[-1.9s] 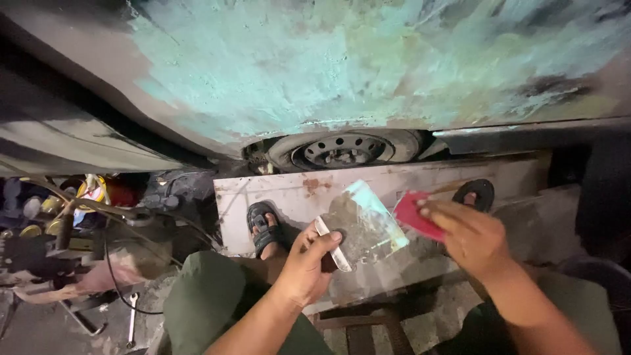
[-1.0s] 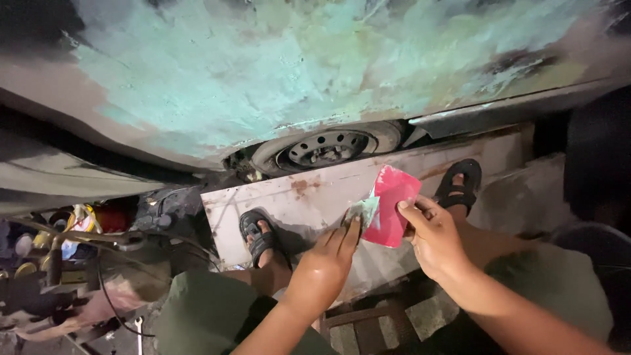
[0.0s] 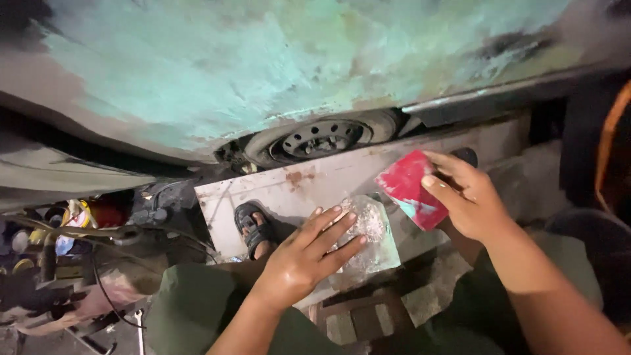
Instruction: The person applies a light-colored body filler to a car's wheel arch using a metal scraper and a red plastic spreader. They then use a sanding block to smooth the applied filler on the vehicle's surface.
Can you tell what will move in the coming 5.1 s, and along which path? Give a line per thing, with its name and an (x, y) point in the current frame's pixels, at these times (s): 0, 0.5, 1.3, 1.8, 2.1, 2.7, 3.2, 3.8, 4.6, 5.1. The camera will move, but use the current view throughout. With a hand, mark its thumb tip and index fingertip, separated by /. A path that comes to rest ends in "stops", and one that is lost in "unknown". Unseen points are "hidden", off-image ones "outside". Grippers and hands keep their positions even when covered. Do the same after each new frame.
metal scraper: (365, 239) (362, 247) (322, 197) (360, 230) (342, 222) (322, 212) (348, 210) (344, 214) (310, 217) (326, 211)
red plastic spreader: (414, 189) (397, 208) (407, 244) (418, 211) (389, 227) (409, 181) (386, 198) (388, 203) (380, 186) (387, 200)
left hand: (333, 247)/(364, 240) (338, 268)/(354, 245) (282, 216)/(304, 199) (335, 241)/(338, 230) (331, 235)/(324, 238) (306, 233)/(307, 248) (340, 236)/(337, 209) (327, 239)/(332, 225) (294, 228)/(284, 205) (317, 234)/(313, 213)
right hand: (428, 180)/(424, 155) (414, 202)/(401, 176) (419, 236)/(402, 213) (423, 213)/(426, 207) (406, 247)/(398, 226) (422, 192)/(423, 192) (393, 203)/(392, 188) (401, 206)/(398, 190) (386, 198)/(382, 186) (396, 196)/(395, 199)

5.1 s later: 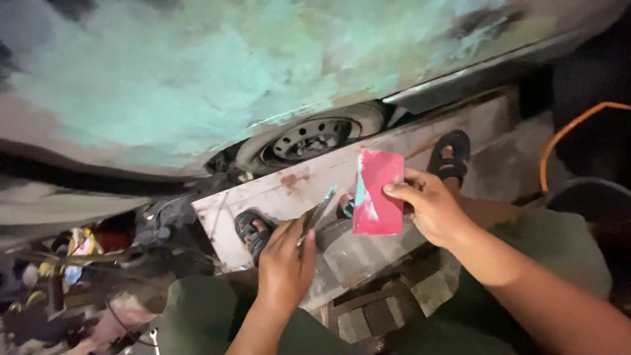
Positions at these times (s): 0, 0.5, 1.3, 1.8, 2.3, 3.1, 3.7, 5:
metal scraper: (318, 211) (341, 205) (328, 216) (307, 207) (323, 226) (293, 200) (302, 209) (331, 208)
red plastic spreader: (379, 192) (372, 197) (368, 200) (377, 188) (368, 189) (325, 201) (355, 189) (386, 165)
left hand: (312, 235)/(305, 215) (329, 241)/(333, 210) (315, 232)/(317, 224) (303, 233)/(293, 225) (325, 242)/(321, 250) (291, 223)/(286, 238) (289, 218)/(288, 213) (324, 234)/(319, 232)
right hand: (387, 187)/(387, 190) (382, 196)/(376, 188) (384, 209)/(369, 203) (384, 189)/(378, 186) (381, 187)/(373, 182) (346, 200)/(335, 191) (379, 182)/(361, 177) (385, 167)/(390, 163)

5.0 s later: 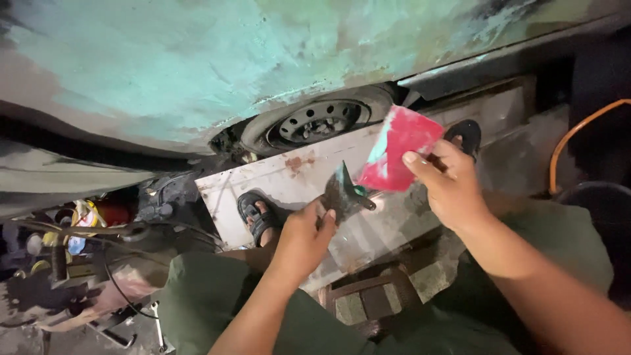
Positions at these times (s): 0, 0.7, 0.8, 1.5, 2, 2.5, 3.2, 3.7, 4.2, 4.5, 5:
metal scraper: (339, 192) (318, 190) (315, 187) (341, 191) (350, 206) (322, 185) (356, 189) (340, 198) (350, 204) (333, 198) (338, 192)
red plastic spreader: (400, 150) (393, 158) (399, 157) (390, 171) (386, 188) (413, 155) (390, 172) (387, 176) (391, 193) (389, 183) (390, 165)
left hand: (330, 217)/(325, 215) (298, 216)/(304, 215) (308, 214)/(312, 229) (334, 212)/(337, 205) (332, 215)/(336, 216) (302, 213)/(307, 206) (330, 226)/(351, 192) (330, 221)/(334, 207) (333, 216)/(334, 222) (313, 209)/(308, 212) (329, 215)/(323, 205)
right hand: (399, 152)/(404, 148) (408, 162)/(403, 162) (403, 169)/(398, 157) (401, 176)/(399, 176) (408, 187)/(382, 185) (421, 163)/(421, 152) (397, 172)/(395, 165) (394, 174)/(395, 169) (393, 212)/(392, 189) (404, 190)/(392, 178) (399, 168)/(397, 163)

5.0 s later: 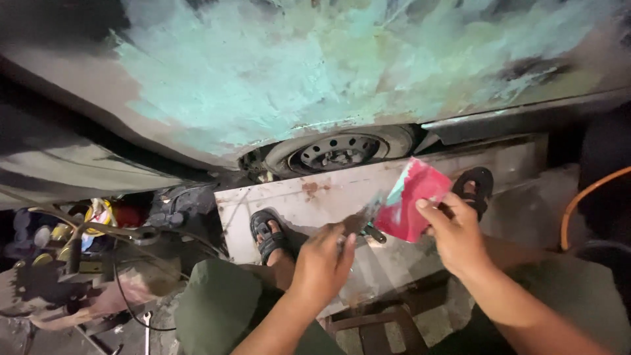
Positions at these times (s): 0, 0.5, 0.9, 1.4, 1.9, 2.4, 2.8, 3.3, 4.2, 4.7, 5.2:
metal scraper: (363, 218) (380, 213) (367, 221) (360, 225) (360, 214) (377, 209) (362, 212) (359, 218) (372, 216) (365, 214) (373, 229)
red plastic spreader: (412, 199) (412, 206) (436, 192) (408, 213) (412, 198) (411, 201) (424, 198) (387, 219) (404, 203) (407, 203) (418, 218)
left hand: (353, 239)/(347, 229) (350, 249)/(372, 217) (357, 241)/(349, 248) (341, 232)/(336, 235) (350, 234)/(346, 221) (347, 248)/(370, 215) (351, 235)/(355, 231) (362, 235)/(371, 227) (365, 241)/(367, 214) (341, 239)/(361, 214) (355, 233)/(366, 229)
right hand: (420, 204)/(418, 199) (422, 207)/(418, 201) (439, 198)/(442, 188) (420, 222)/(409, 212) (420, 202)/(418, 198) (419, 205)/(418, 199) (438, 204)/(434, 196) (408, 226)/(390, 221) (414, 200)/(409, 198) (419, 203)/(414, 202) (419, 232)/(422, 213)

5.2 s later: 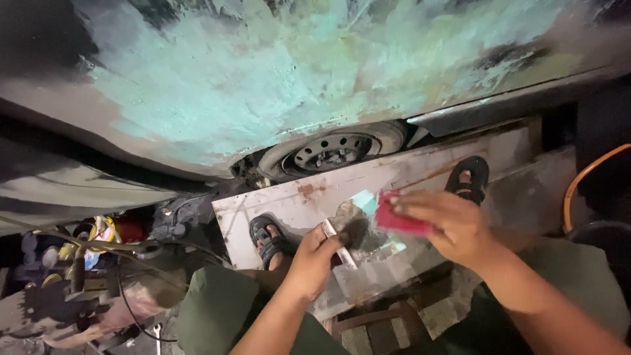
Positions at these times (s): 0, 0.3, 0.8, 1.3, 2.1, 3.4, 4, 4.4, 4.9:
metal scraper: (361, 228) (338, 218) (355, 214) (355, 219) (306, 198) (203, 157) (128, 138) (305, 193) (325, 182)
red plastic spreader: (401, 214) (397, 205) (394, 194) (402, 194) (403, 193) (404, 186) (400, 189) (360, 192) (360, 196)
left hand: (343, 233)/(354, 229) (321, 227)/(313, 229) (341, 242)/(353, 210) (340, 242)/(358, 212) (288, 216)/(288, 218) (199, 185)/(213, 152) (122, 157)/(130, 150) (304, 212)/(309, 204) (346, 212)/(346, 197)
right hand: (404, 228)/(404, 209) (418, 207)/(401, 201) (403, 195)/(403, 189) (415, 198)/(414, 199) (423, 199)/(408, 186) (413, 192)/(419, 196) (408, 194)/(410, 196) (368, 196)/(373, 182) (370, 224)/(374, 233)

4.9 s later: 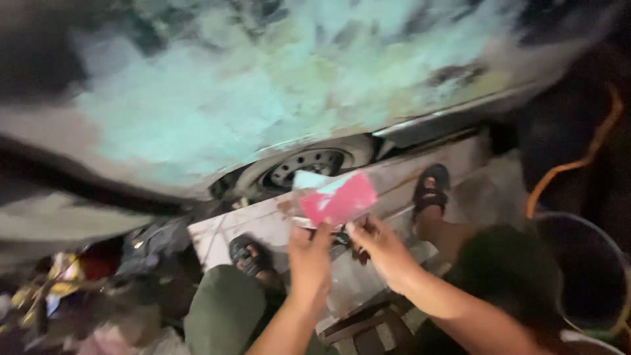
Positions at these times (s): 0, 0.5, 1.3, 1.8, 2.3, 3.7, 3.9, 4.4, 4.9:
metal scraper: (306, 189) (327, 194) (336, 197) (326, 197) (292, 219) (295, 239) (298, 242) (285, 196) (263, 192)
red plastic spreader: (338, 200) (352, 208) (363, 215) (350, 216) (309, 226) (308, 242) (312, 246) (302, 211) (288, 209)
gray spray gun with orange hose: hidden outside outside (560, 157) (493, 142) (426, 160) (426, 160) (447, 174) (433, 181)
left hand: (327, 215)/(326, 202) (342, 223)/(331, 205) (346, 231)/(341, 225) (333, 222)/(312, 211) (321, 245)/(307, 237) (296, 252)/(294, 252) (294, 258)/(297, 259) (282, 214)/(281, 206) (261, 213)/(259, 211)
right hand: (350, 225)/(354, 235) outside outside unknown

